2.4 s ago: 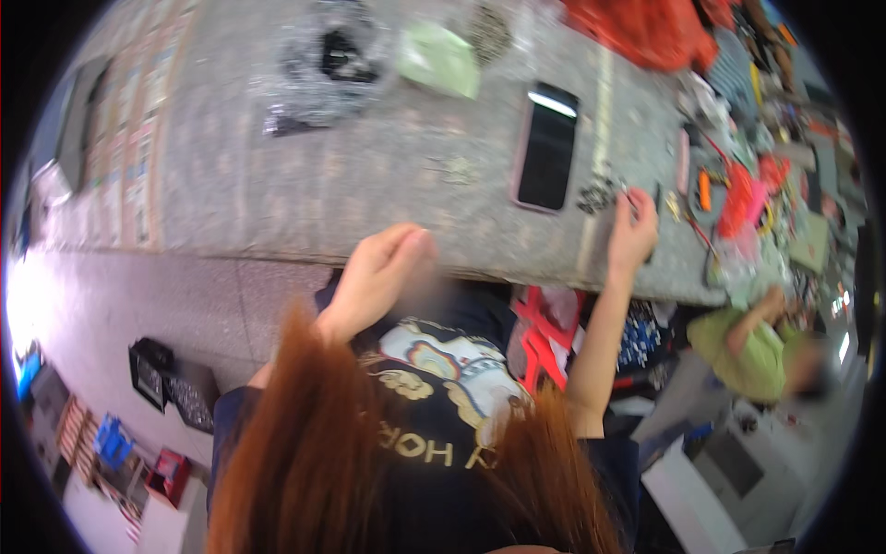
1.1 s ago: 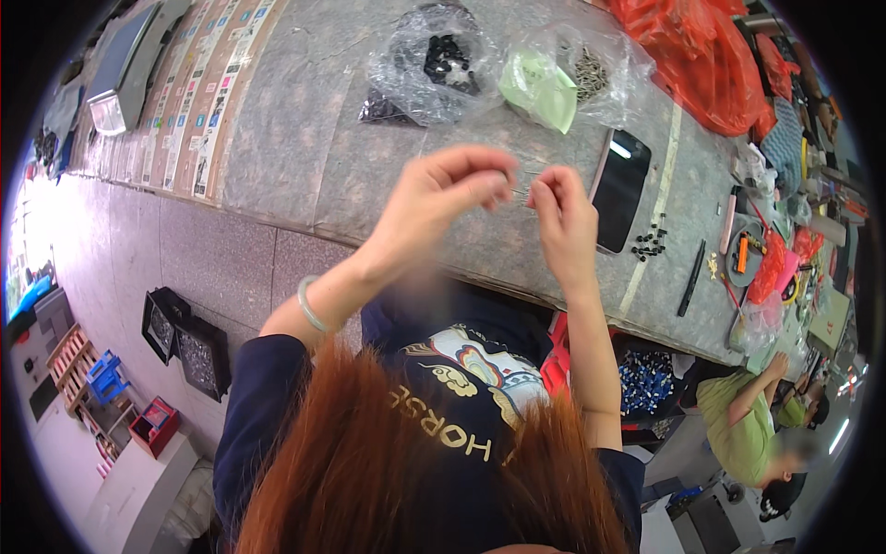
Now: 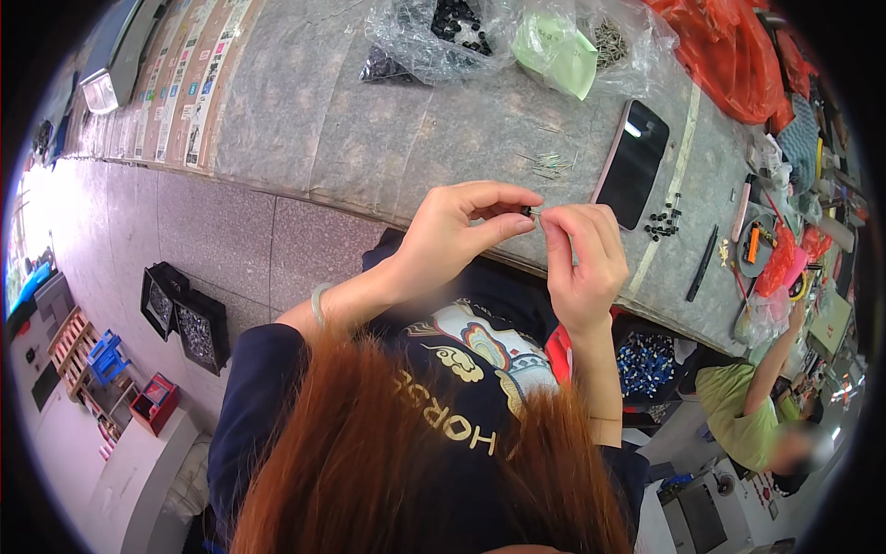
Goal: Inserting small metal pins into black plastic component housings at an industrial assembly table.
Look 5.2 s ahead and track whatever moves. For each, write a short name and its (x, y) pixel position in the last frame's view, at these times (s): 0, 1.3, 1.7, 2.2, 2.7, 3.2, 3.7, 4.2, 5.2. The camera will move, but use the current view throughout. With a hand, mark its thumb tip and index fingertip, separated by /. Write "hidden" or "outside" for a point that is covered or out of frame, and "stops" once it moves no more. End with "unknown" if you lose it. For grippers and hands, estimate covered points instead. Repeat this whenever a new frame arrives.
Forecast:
thin metal pins: (537, 213) (535, 211) (540, 214) (543, 220) (542, 221) (535, 217) (499, 190) (463, 165) (517, 176)
left hand: (518, 224)/(531, 200) (522, 214)/(532, 200) (510, 202)/(527, 197) (513, 208)/(533, 208) (512, 208)/(529, 211) (515, 210)/(525, 210) (505, 209)/(513, 197) (447, 172)/(459, 166) (505, 180)/(512, 174)

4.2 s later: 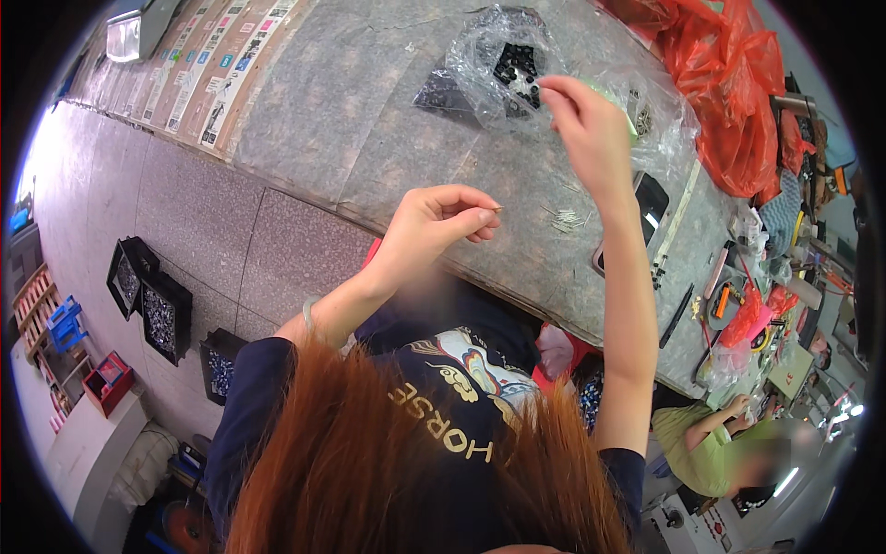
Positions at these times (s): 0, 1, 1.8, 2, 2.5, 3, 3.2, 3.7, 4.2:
thin metal pins: (498, 209) (547, 229) (554, 247) (555, 251) (552, 252) (550, 251) (547, 251) (540, 251) (533, 252)
small black plastic housing: hidden (570, 222) (564, 246) (565, 250) (563, 254) (559, 253) (556, 254) (549, 254) (539, 256)
left hand: (484, 213)/(493, 209) (537, 231)/(540, 226) (539, 248)/(543, 240) (537, 252)/(541, 246) (538, 255)/(537, 249) (535, 255)/(537, 248) (534, 257)/(536, 248) (532, 254)/(538, 241) (521, 252)/(525, 243)
right hand: (556, 96)/(549, 87) (582, 222)/(573, 204) (576, 253)/(571, 231) (574, 255)/(574, 231) (567, 259)/(576, 238) (562, 257)/(570, 241) (558, 259)/(562, 243) (553, 260)/(556, 247) (544, 259)/(547, 246)

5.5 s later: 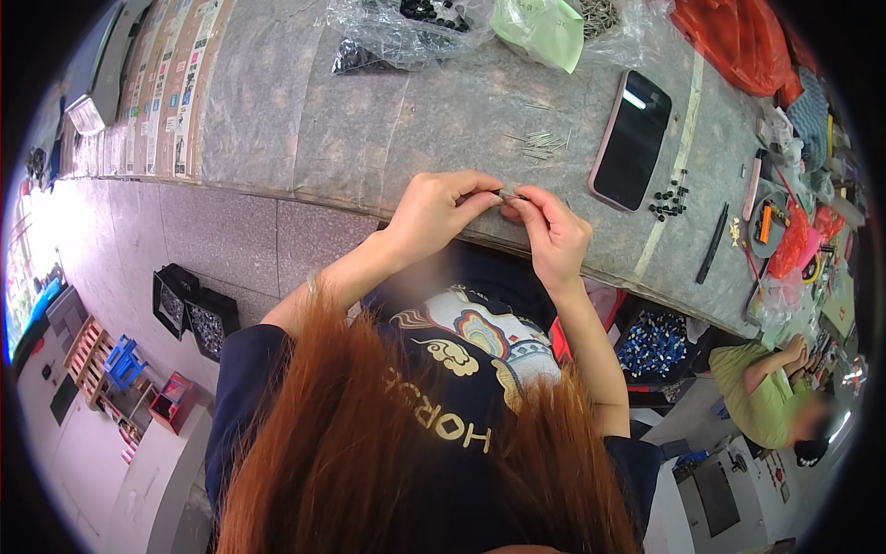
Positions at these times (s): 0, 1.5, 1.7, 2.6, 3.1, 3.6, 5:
small black plastic housing: (497, 193) hidden (506, 205) (507, 212) (508, 216) (507, 211) hidden
thin metal pins: (505, 195) (518, 205) (517, 206) (519, 214) (520, 219) (519, 210) (518, 204)
left hand: (493, 198)/(493, 186) (502, 201)/(507, 198) (496, 193)/(504, 199) (511, 209)/(507, 217) (503, 202)/(508, 204) (508, 212)/(509, 207) (502, 202)/(502, 221)
right hand: (521, 201)/(520, 190) (524, 211)/(522, 204) (526, 214)/(527, 201) (525, 218)/(532, 228) (534, 210)/(535, 241) (531, 205)/(526, 238) (549, 202)/(537, 217)

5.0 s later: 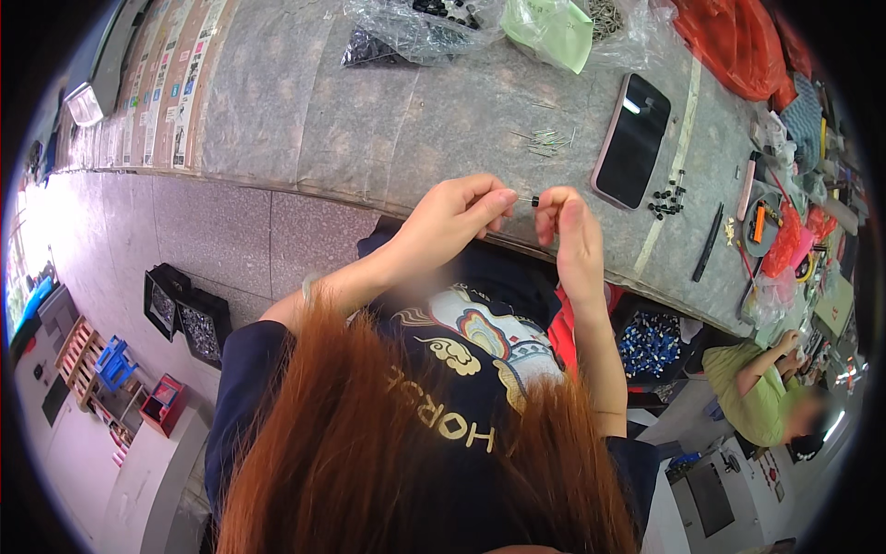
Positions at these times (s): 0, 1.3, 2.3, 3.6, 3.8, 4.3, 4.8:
small black plastic housing: hidden hidden hidden hidden hidden (528, 239) (533, 258)
thin metal pins: (523, 199) (506, 227) hidden hidden hidden (541, 245) (547, 259)
small black plastic housing: (534, 201) (513, 223) hidden hidden hidden (553, 251) (561, 259)
left hand: (508, 197)/(507, 216) (500, 220)/(503, 221) (527, 233)/(537, 225) (520, 239)/(526, 228) (519, 238)/(527, 217) (519, 246)/(534, 232) (520, 258)/(531, 256)
right hand: (554, 199)/(541, 214) (530, 233)/(519, 226) (518, 231)/(509, 234) (510, 237)/(505, 237) (514, 233)/(508, 232) (575, 251)/(548, 236) (562, 270)/(563, 245)

